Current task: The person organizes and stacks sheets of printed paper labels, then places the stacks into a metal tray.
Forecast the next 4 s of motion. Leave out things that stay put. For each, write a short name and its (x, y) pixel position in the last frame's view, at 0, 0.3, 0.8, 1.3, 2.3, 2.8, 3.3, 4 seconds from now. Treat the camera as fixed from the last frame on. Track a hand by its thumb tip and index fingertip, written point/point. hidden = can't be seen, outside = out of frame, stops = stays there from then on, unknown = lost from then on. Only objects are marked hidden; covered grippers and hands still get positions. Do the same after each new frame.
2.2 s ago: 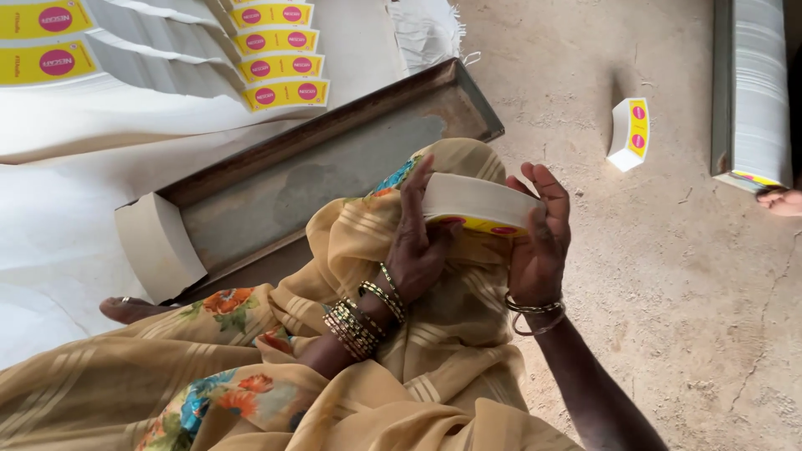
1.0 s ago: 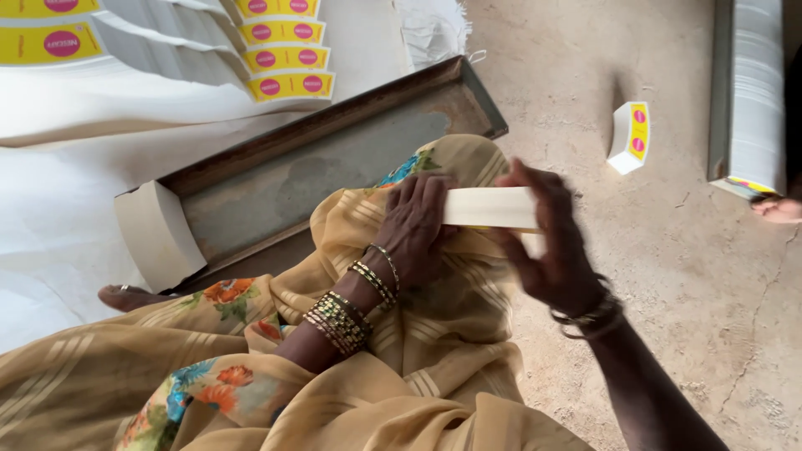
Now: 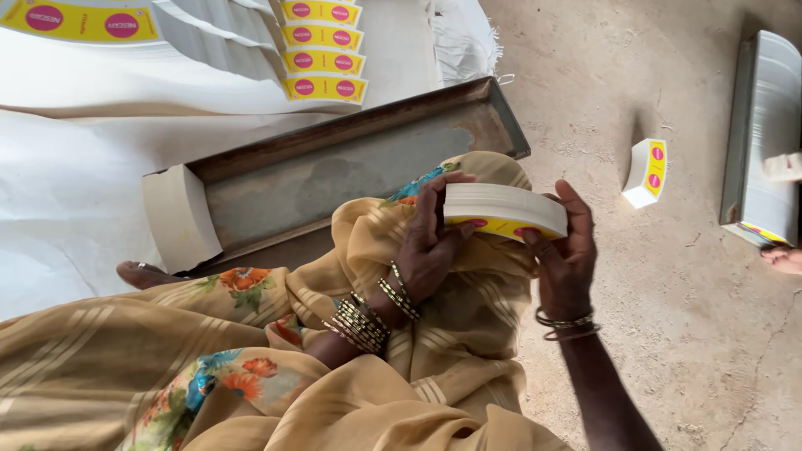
stack of yellow printed paper labels: (504, 210) (504, 209) (497, 213) (495, 216) (322, 165) (242, 192) (230, 194) (237, 199)
left hand: (477, 230)/(469, 181) (476, 234)/(449, 162) (458, 230)/(449, 186) (451, 231)/(458, 189) (115, 124)/(25, 55) (1, 171)/outside outside (33, 165)/(39, 167)
right hand: (528, 233)/(560, 187) (540, 248)/(572, 183) (520, 242)/(539, 203) (513, 241)/(529, 197) (329, 186)/(354, 147) (230, 194)/(262, 173) (207, 199)/(245, 159) (199, 181)/(194, 152)

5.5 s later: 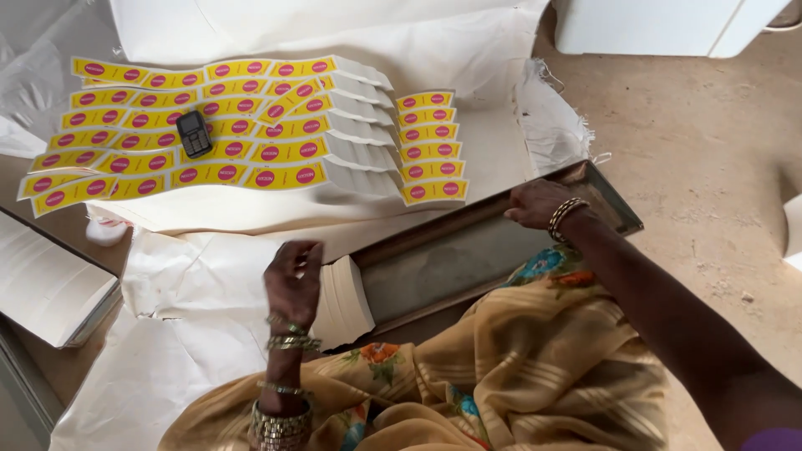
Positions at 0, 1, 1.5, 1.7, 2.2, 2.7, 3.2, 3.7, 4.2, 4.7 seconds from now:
thin stack of yellow printed paper labels: (424, 100) (429, 114) (431, 105) (428, 106) (454, 95) (430, 213) (424, 273) (423, 269) (419, 281) (418, 273)
left hand: (319, 247)/(316, 245) (381, 136)/(354, 110) (381, 137)/(353, 110) (381, 136)/(353, 109) (375, 141)/(351, 114) (426, 226)/(407, 211) (411, 283)/(403, 276) (414, 291)/(405, 279) (406, 306)/(402, 277) (417, 278)/(409, 268)
right hand: (501, 217)/(510, 207) (431, 106)/(430, 107) (406, 101)/(424, 112) (404, 100)/(422, 113) (453, 83)/(466, 92) (423, 193)/(433, 206) (456, 273)/(454, 258) (432, 273)/(431, 252) (449, 282)/(428, 254) (438, 283)/(433, 260)

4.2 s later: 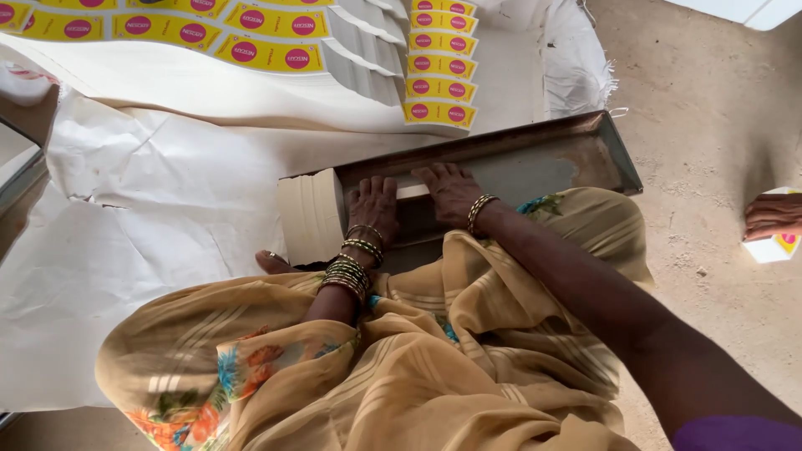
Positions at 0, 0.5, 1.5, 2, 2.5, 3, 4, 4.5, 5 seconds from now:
thin stack of yellow printed paper labels: (411, 192) (414, 180) (368, 201) (360, 198) (362, 207) stops
thick bundle of yellow printed paper labels: (442, 14) (442, 14) (442, 14) (442, 14) (442, 14) (442, 14) (449, 28) (457, 26) (460, 30)
left hand: (390, 218)/(391, 187) (412, 186)/(406, 174) (343, 178)/(331, 165) (328, 170)/(313, 145) (218, 155)/(212, 141) (307, 142)/(292, 121) (409, 10)/outside (417, 13)/outside (417, 16)/outside
right hand: (439, 199)/(422, 166) (428, 198)/(426, 174) (359, 206)/(380, 188) (354, 202)/(373, 181) (357, 207)/(372, 192) (388, 188)/(404, 174) (433, 12)/(447, 28) (437, 40)/(442, 37) outside/(455, 30)

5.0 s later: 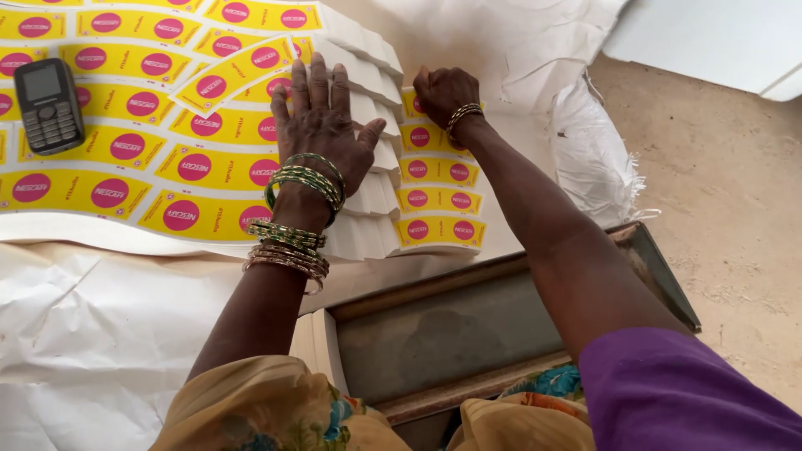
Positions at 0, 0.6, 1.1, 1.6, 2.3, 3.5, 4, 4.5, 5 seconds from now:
thick bundle of yellow printed paper labels: (436, 120) (438, 124) (560, 95) outside outside outside outside outside outside
left hand: (380, 121)/(334, 64) (412, 170)/(402, 126) (443, 216)/(421, 184) (572, 408)/(548, 353) outside/(580, 434) outside/(652, 445) outside/(637, 450) outside/(600, 428) outside/(625, 448)
right hand: (419, 69)/(430, 100) (428, 148)/(438, 126) (515, 109)/(540, 68) (611, 430)/(614, 376) outside/(602, 404) outside outside/(734, 446) outside outside

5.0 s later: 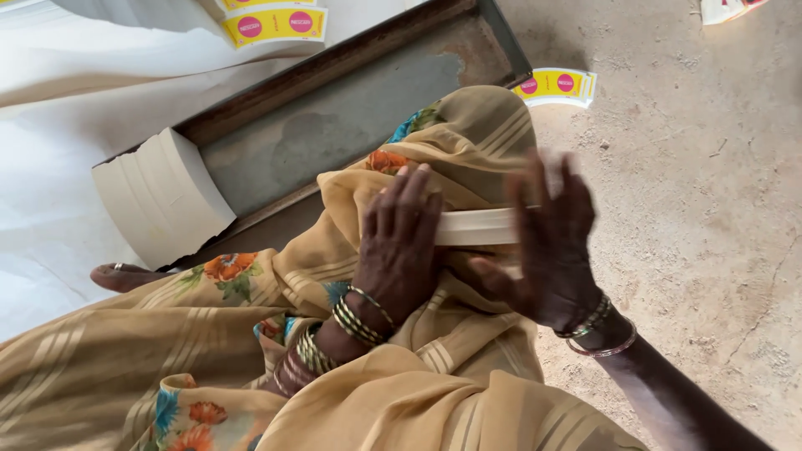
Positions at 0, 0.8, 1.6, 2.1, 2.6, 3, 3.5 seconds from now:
thick bundle of yellow printed paper labels: (476, 227) (509, 169) (498, 164) (502, 157) (500, 159) (514, 168) (506, 168)
left hand: (444, 242)/(436, 186) (472, 192)/(461, 145) (481, 186)/(445, 109) (478, 210)/(406, 116) (487, 204)/(411, 93) (477, 187)/(470, 128) (477, 195)/(467, 120)
right hand: (471, 260)/(530, 171) (530, 199)/(574, 127) (629, 174)/(563, 123) (504, 189)/(548, 118) (511, 191)/(530, 127) (658, 190)/(600, 142) (672, 187)/(587, 129)

